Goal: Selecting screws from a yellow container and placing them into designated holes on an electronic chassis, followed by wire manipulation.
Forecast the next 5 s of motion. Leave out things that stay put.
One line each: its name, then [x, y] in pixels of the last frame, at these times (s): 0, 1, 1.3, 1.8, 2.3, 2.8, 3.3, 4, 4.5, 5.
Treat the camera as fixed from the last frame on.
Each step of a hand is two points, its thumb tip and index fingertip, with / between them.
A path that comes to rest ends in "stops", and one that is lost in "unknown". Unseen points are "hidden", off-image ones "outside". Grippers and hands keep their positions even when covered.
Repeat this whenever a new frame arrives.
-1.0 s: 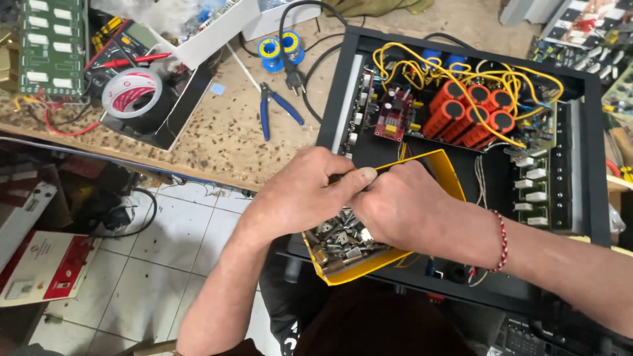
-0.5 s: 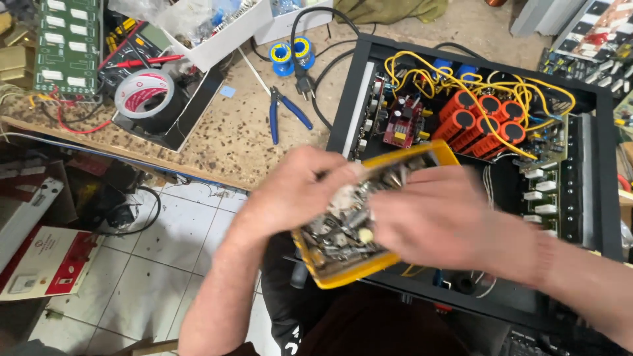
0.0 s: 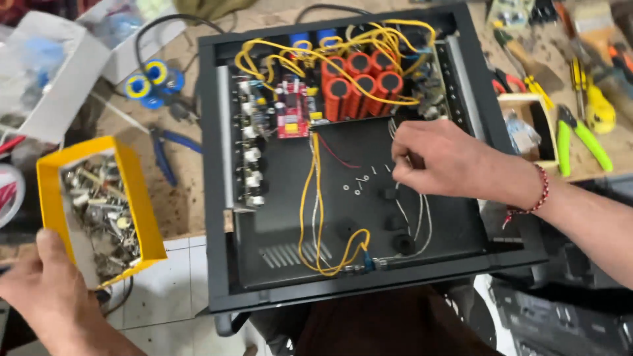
yellow container of screws: [99, 213] [152, 187] stops
small silver screw: hidden hidden hidden [399, 136] [404, 130] [404, 132] [403, 128] [415, 115] [416, 111] [419, 107]
left hand: [45, 234]/[65, 265] [336, 197]/[350, 187] [343, 186]/[353, 185] [384, 146]/[391, 148] [389, 137]/[396, 143] [385, 137]/[394, 142] [382, 132]/[391, 134] [396, 121]/[407, 128] [396, 120]/[408, 123] [402, 114]/[410, 114]
right hand: [400, 164]/[406, 162] [406, 142]/[411, 142] [404, 135]/[420, 144] [414, 124]/[415, 130] [417, 122]/[412, 126] [416, 122]/[414, 130] [420, 116]/[419, 126] [433, 103]/[437, 100] [438, 94]/[437, 95] [435, 109]/[431, 98]

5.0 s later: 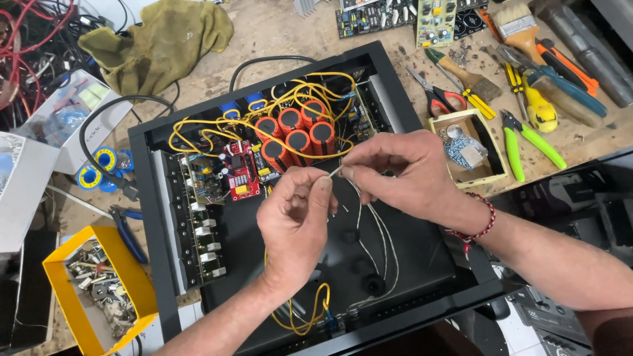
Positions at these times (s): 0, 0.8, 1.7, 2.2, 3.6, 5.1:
small silver screw: [335, 172] [337, 180] [332, 184] [346, 156] [354, 197] hidden
black round rubber foot: [350, 236] [350, 236] [350, 236] [353, 233] [343, 200] hidden
left hand: [322, 181]/[330, 178] [327, 189]/[331, 185] [332, 185]/[338, 180] [358, 246]/[344, 229] [343, 210]/[342, 172] [341, 206]/[348, 190]
right hand: [351, 171]/[341, 165] [350, 176]/[341, 172] [338, 178]/[328, 181] [350, 160]/[350, 155] [367, 194]/[355, 199] [347, 211]/[343, 181]

